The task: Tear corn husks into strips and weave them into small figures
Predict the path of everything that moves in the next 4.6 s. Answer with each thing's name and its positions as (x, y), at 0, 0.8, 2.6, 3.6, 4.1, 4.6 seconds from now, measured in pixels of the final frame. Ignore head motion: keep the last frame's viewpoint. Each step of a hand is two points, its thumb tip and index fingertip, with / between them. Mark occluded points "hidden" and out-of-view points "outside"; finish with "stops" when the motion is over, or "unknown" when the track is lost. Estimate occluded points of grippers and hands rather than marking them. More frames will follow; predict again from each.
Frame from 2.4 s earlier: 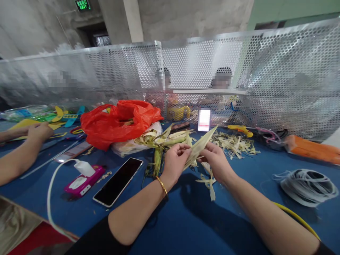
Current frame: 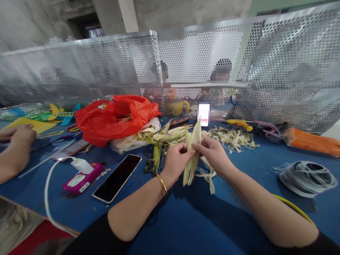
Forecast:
pale corn husk: (193, 153) (190, 151) (185, 149) (186, 141) (189, 141) (193, 147)
left hand: (196, 150)/(192, 156) (191, 143)/(193, 145) (188, 145)/(187, 146) (185, 136)/(189, 144) (192, 141)/(196, 149) (194, 143)/(193, 144)
right hand: (192, 143)/(195, 147) (196, 140)/(199, 145) (234, 134)/(240, 138) (196, 145)/(198, 151) (197, 147)/(198, 149) (195, 148)/(195, 149)

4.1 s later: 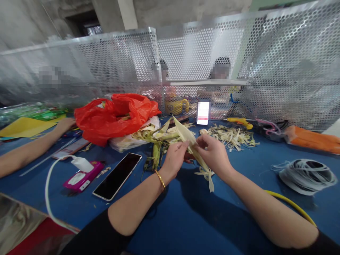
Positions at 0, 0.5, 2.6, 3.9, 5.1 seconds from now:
pale corn husk: (189, 140) (192, 145) (204, 131) (237, 154) (228, 150)
right hand: (197, 145)/(198, 148) (194, 146)/(195, 147) (207, 131)/(209, 135) (267, 174)/(262, 170) (249, 179)/(243, 183)

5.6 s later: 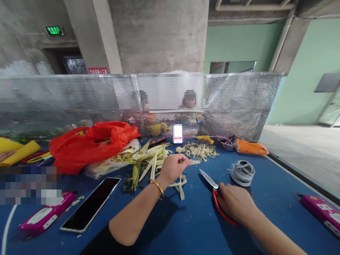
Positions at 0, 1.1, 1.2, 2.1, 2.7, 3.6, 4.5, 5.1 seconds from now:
pale corn husk: (191, 162) (186, 165) (186, 165) (193, 169) (197, 170) (196, 173) (193, 165) (195, 166)
left hand: (190, 160)/(187, 167) (193, 168)/(194, 174) (192, 169)/(194, 175) (198, 176)/(196, 176) (198, 179)/(196, 180) (195, 181)/(194, 181) (196, 175)/(193, 174) (198, 174)/(195, 177)
right hand: (220, 194)/(223, 194) (197, 173)/(200, 179) (196, 175)/(199, 179) (199, 173)/(199, 182) (199, 172)/(202, 180) (247, 143)/(244, 147) (198, 183)/(195, 185) (201, 180)/(197, 183)

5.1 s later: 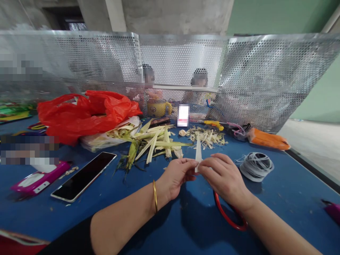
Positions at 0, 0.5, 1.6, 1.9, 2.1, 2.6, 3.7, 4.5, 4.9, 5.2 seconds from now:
pale corn husk: (199, 152) (200, 146) (197, 142) (199, 141) (199, 143) (196, 145) (196, 145) (201, 142) (199, 142) (196, 143)
right hand: (204, 170)/(198, 172) (205, 168)/(203, 170) (206, 163)/(204, 167) (204, 164)/(204, 167) (205, 165)/(206, 168) (203, 164)/(207, 159) (204, 163)/(203, 168) (204, 163)/(208, 164) (204, 162)/(209, 165) (208, 166)/(196, 165)

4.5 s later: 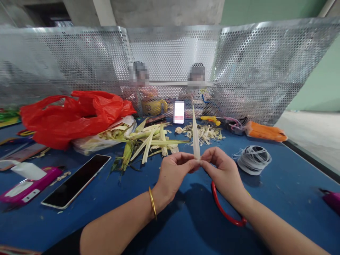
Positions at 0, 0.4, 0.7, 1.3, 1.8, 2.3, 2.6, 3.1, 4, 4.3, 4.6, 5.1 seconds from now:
pale corn husk: (195, 138) (194, 138) (191, 139) (194, 139) (198, 139) (193, 141) (192, 141) (190, 145) (192, 143) stops
right hand: (200, 160)/(204, 161) (200, 158)/(205, 161) (204, 163)/(192, 163) (201, 161)/(196, 163) (200, 162)/(199, 164) (198, 160)/(200, 162) (200, 160)/(198, 163) (200, 161)/(197, 164) (200, 162)/(196, 163) (201, 159)/(199, 163) (200, 159)/(202, 161) (201, 159)/(200, 157)

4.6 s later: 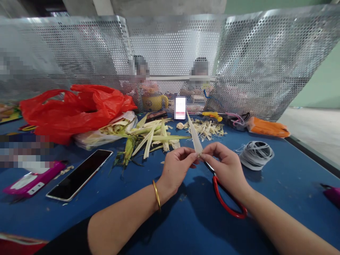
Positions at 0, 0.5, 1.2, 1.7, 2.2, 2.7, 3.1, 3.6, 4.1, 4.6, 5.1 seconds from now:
pale corn husk: (194, 137) (194, 138) (196, 138) (194, 138) (196, 142) (195, 139) (194, 140) stops
right hand: (202, 154)/(204, 156) (203, 154)/(202, 152) (202, 154)/(204, 156) (202, 155)/(200, 157) (203, 157)/(198, 159) (202, 155)/(203, 157) (203, 155)/(202, 158) (202, 155)/(199, 158) (202, 154)/(204, 156) (202, 155)/(203, 156) (203, 154)/(201, 157)

